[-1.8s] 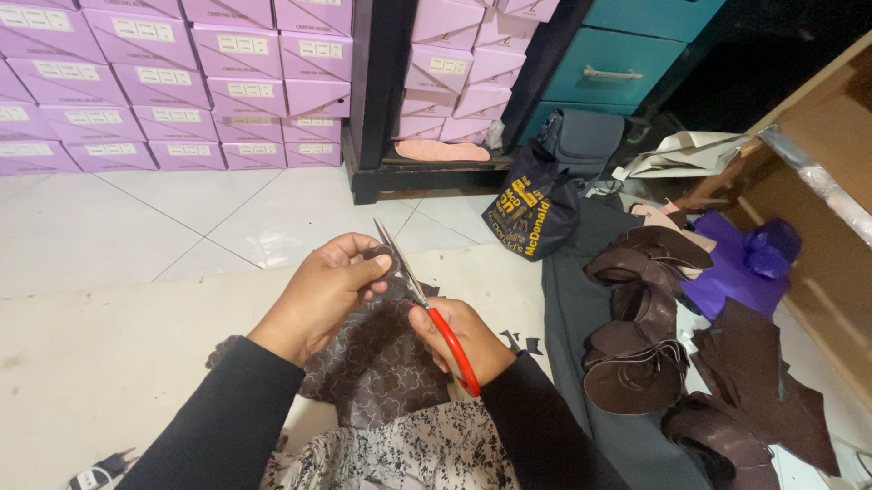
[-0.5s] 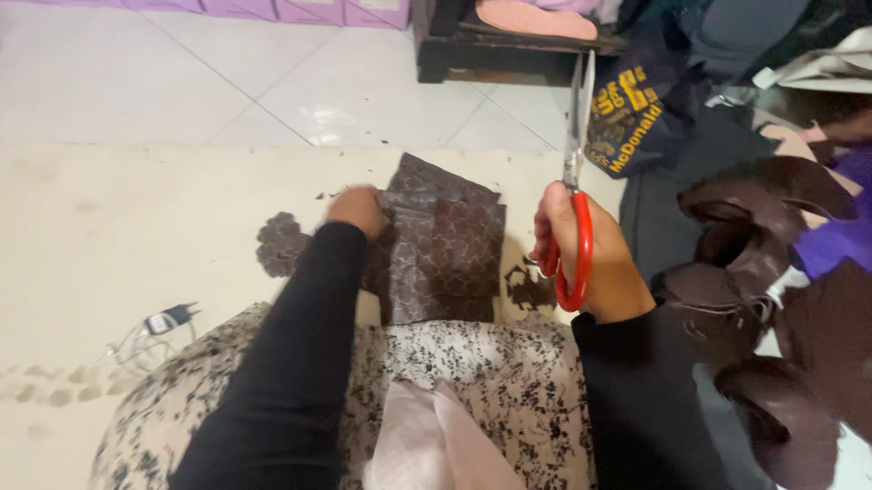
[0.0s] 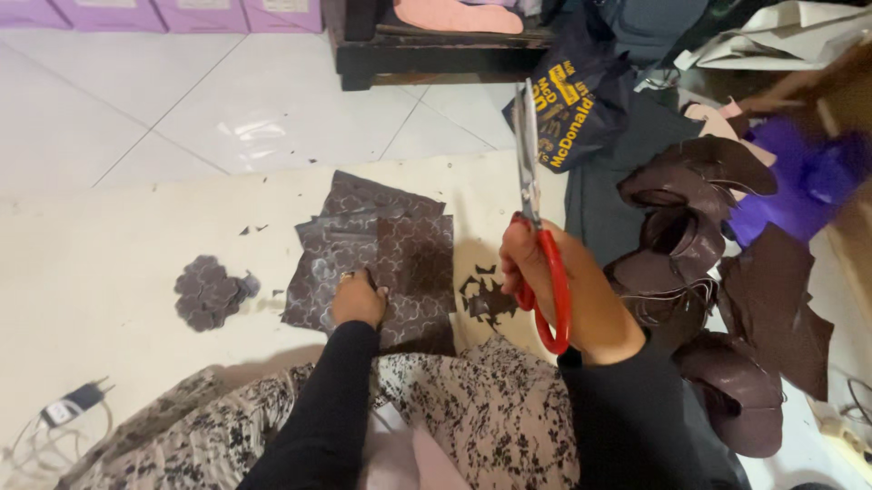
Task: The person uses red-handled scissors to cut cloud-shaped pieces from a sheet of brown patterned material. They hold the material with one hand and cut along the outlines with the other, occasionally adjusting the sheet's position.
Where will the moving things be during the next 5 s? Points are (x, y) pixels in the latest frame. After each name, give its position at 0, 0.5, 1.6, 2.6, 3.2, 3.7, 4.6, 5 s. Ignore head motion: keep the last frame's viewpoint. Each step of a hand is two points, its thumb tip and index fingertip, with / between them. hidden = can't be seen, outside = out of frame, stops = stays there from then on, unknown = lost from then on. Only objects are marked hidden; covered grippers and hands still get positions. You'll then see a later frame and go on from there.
red-handled scissors: (535, 225) (514, 261) (496, 274) (433, 189) (373, 233) (394, 232) stops
small brown piece with flower outline: hidden (364, 296) (395, 292) (265, 96) (273, 130) (223, 123) (301, 148) (307, 156)
left hand: (394, 277)/(368, 261) (380, 283)/(366, 279) (409, 285)/(397, 273) (304, 113)/(317, 102) (313, 140)/(304, 138) (257, 117)/(258, 107) (345, 161)/(345, 167) (343, 168)/(334, 158)
right hand: (520, 232)/(508, 264) (494, 285)/(488, 314) (465, 305)/(487, 324) (377, 215)/(409, 222) (350, 250)/(362, 274) (374, 242)/(371, 272) (372, 241)/(390, 278) (366, 237)/(370, 275)

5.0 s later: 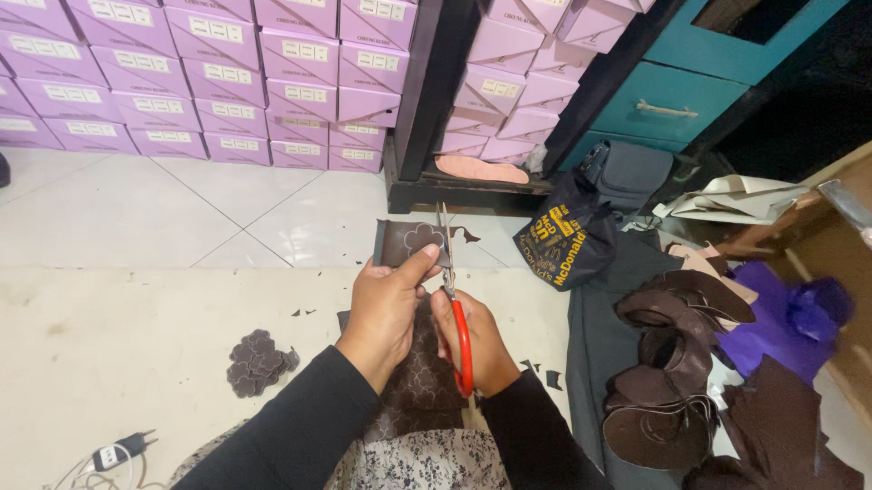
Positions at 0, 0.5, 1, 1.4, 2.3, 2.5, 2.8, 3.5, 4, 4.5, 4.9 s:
red-handled scissors: (452, 293) (455, 294) (454, 298) (452, 303) (458, 303) (457, 304) (460, 306) (459, 306) (465, 308) stops
small brown piece with flower outline: (411, 244) (408, 237) (401, 239) (396, 231) (409, 231) (407, 231) (415, 234) (414, 232) (420, 238) (424, 244) (426, 247)
left hand: (432, 251)/(425, 246) (427, 247)/(420, 239) (421, 246)/(419, 248) (418, 243)/(408, 237) (428, 250)/(422, 231) (425, 251)/(421, 230) (430, 259)/(432, 235) (423, 256)/(417, 233) (434, 262)/(437, 243) (438, 260)/(436, 258) (441, 261)/(442, 267)
right hand: (438, 294)/(435, 323) (441, 293)/(445, 325) (440, 297)/(449, 329) (438, 304)/(445, 336) (443, 302)/(449, 334) (441, 304)/(445, 333) (446, 307)/(446, 334) (445, 309)/(451, 336) (453, 311)/(455, 334) (461, 308)/(438, 295) (461, 308)/(456, 332)

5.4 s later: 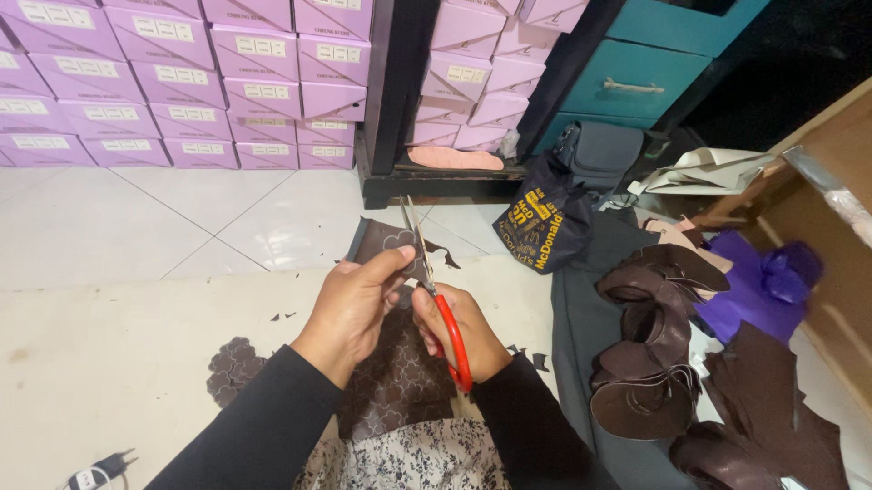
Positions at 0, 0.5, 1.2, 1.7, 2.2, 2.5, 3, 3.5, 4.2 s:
red-handled scissors: (433, 291) (432, 293) (432, 291) (480, 264) (477, 263) (417, 297) (423, 292) stops
small brown piece with flower outline: (384, 245) (380, 241) (378, 242) (419, 266) (414, 240) (380, 215) (392, 224) stops
left hand: (406, 251)/(406, 257) (396, 247)/(394, 248) (394, 249)/(391, 243) (404, 286)/(412, 281) (407, 262)/(413, 258) (379, 235)/(384, 233) (392, 242)/(397, 240) (399, 245)/(401, 245) (389, 241)/(392, 237)
right hand: (419, 291)/(422, 323) (418, 293)/(420, 323) (417, 294)/(425, 326) (443, 275)/(439, 275) (443, 274)/(439, 284) (403, 303)/(402, 325) (410, 295)/(406, 323) (406, 289)/(404, 322) (408, 294)/(414, 325)

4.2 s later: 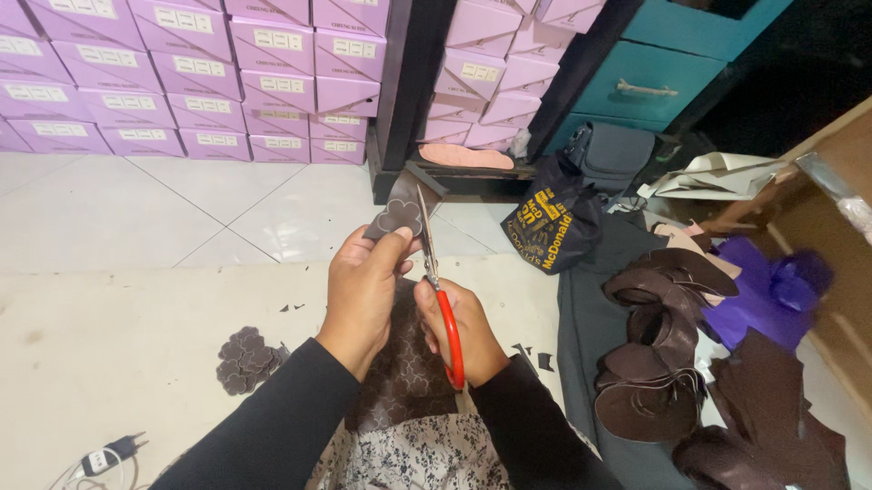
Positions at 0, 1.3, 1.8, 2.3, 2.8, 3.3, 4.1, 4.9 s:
small brown piece with flower outline: (405, 211) (414, 216) (408, 221) (424, 229) (425, 225) (423, 229) (418, 228) (415, 227)
left hand: (404, 231)/(407, 227) (411, 230)/(416, 236) (409, 228)/(399, 225) (421, 240)/(414, 235) (419, 237)/(421, 235) (420, 238)/(414, 241) (414, 236)/(405, 242) (410, 236)/(410, 233)
right hand: (421, 283)/(425, 315) (431, 287)/(433, 317) (432, 295)/(439, 323) (440, 292)/(436, 317) (439, 292)/(435, 315) (433, 286)/(431, 308) (433, 288)/(438, 318) (434, 292)/(444, 321)

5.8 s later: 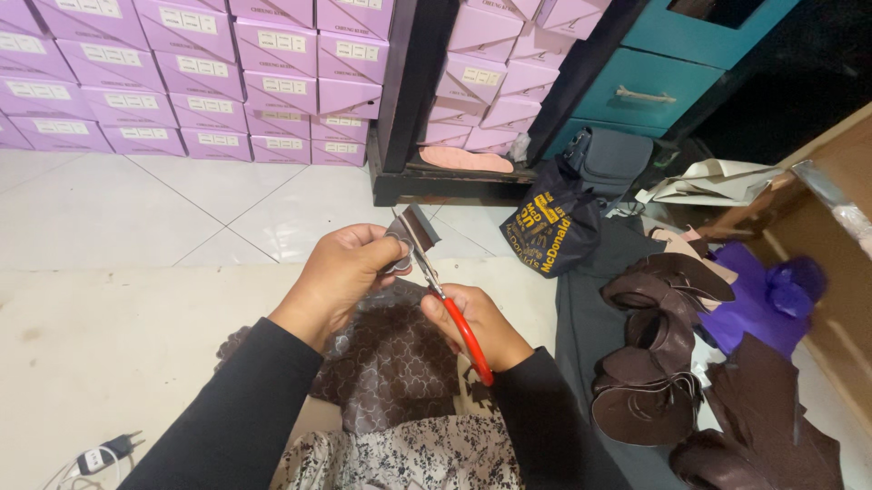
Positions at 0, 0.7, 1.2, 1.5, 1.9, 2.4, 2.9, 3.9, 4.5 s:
small brown piece with flower outline: (407, 241) (414, 222) (413, 232) stops
left hand: (402, 244)/(403, 249) (418, 235)/(416, 240) (415, 235)/(417, 250) (415, 235)/(418, 250) (413, 237)/(418, 248) (410, 244)/(414, 256) (409, 248)/(412, 260) (418, 243)/(419, 254) (415, 243)/(420, 251)
right hand: (426, 299)/(439, 326) (428, 285)/(430, 310) (428, 290)/(429, 318) (429, 290)/(429, 314) (427, 287)/(430, 320) (424, 291)/(426, 324) (426, 292)/(429, 327) (429, 295)/(428, 321) (430, 290)/(433, 320)

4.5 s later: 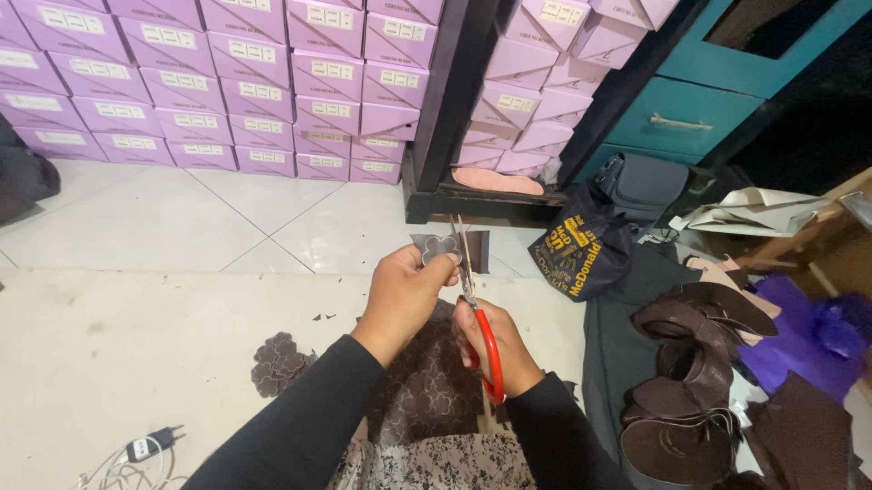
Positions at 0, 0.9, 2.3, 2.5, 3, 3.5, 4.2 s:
small brown piece with flower outline: (446, 252) (438, 258) (451, 253) (452, 254) (456, 260) stops
left hand: (451, 258)/(454, 266) (439, 266)/(443, 269) (452, 261)/(455, 269) (450, 262)/(453, 272) (457, 268)/(463, 278) stops
right hand: (462, 303)/(464, 332) (461, 317)/(470, 343) (470, 312)/(477, 341) (470, 315)/(475, 339) (476, 318)/(470, 342) (483, 314)/(474, 339) (473, 312)/(474, 339)

